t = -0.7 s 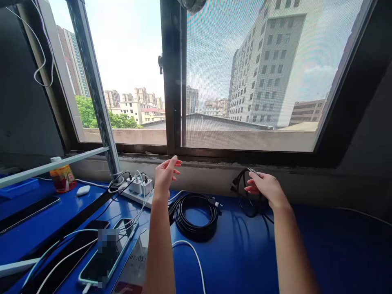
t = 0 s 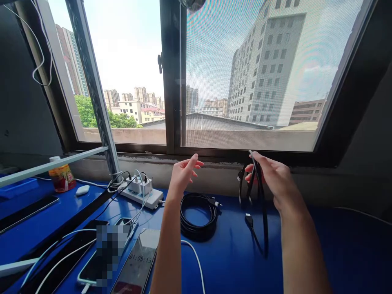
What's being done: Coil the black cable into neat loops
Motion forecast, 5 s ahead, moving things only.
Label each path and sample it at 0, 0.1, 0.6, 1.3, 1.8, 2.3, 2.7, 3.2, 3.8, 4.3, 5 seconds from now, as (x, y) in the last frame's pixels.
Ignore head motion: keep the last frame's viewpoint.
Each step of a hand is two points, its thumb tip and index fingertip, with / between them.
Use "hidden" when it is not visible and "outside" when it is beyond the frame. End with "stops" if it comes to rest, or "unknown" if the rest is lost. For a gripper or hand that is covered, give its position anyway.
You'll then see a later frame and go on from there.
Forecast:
black HDMI cable: (254, 192) (254, 192) (227, 184) (222, 168) (214, 169) (219, 170) (219, 168) (214, 156) (234, 163) (230, 168) (216, 183)
left hand: (198, 153)/(204, 166) (203, 154)/(209, 168) (229, 154)/(228, 178) (220, 141)/(219, 163) (217, 139)/(217, 166) (227, 139)/(217, 152) (222, 139)/(210, 153) (178, 134)/(168, 157) (165, 135)/(165, 147) (142, 149)/(146, 154) (182, 146)/(187, 151)
right hand: (249, 152)/(245, 166) (250, 155)/(242, 167) (230, 154)/(229, 154) (226, 147)/(240, 140) (221, 160)/(214, 153) (201, 183)/(200, 159) (208, 172)/(200, 160) (281, 139)/(277, 131) (316, 145)/(322, 135) (322, 147)/(343, 142) (230, 147)/(223, 136)

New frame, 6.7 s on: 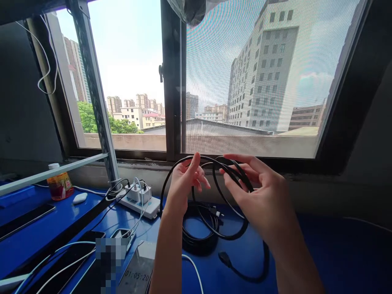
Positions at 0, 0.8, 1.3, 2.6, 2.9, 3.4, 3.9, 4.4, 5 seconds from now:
black HDMI cable: (217, 192) (236, 175) (239, 175) (235, 181) (224, 181) (221, 177) (246, 170) (239, 173) (231, 160)
left hand: (205, 151)/(201, 170) (219, 168)/(207, 151) (211, 158)/(210, 154) (213, 157)/(202, 179) (209, 159)/(194, 179) (200, 153)/(191, 175) (226, 173)/(226, 194) (236, 189)/(244, 214) (203, 151)/(208, 164)
right hand: (225, 173)/(220, 158) (239, 171)/(234, 157) (244, 171)/(244, 157) (240, 167)/(238, 156) (238, 168)/(231, 168) (230, 164)/(223, 160) (269, 158)/(263, 155) (255, 175)/(247, 159) (242, 155)/(239, 147)

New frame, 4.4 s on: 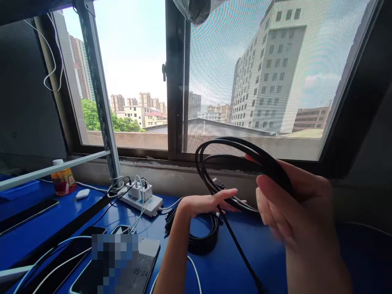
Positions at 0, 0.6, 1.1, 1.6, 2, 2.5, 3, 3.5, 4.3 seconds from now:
black HDMI cable: (240, 173) (232, 160) (223, 177) (232, 180) (231, 182) (231, 184) (224, 185) (219, 186) (222, 196)
left hand: (236, 189)/(243, 214) (204, 150)/(209, 164) (199, 160)/(206, 164) (205, 146)/(210, 172) (206, 152)/(201, 167) (210, 148)/(215, 155) (222, 158)/(212, 173) (214, 158)/(201, 175) (217, 165)/(205, 175)
right hand: (255, 175)/(248, 159) (243, 155)/(241, 147) (227, 160)/(232, 144) (242, 156)/(240, 146) (242, 156)/(240, 151) (244, 155)/(242, 155) (239, 155)/(232, 155) (229, 156)/(232, 180) (223, 165)/(222, 163)

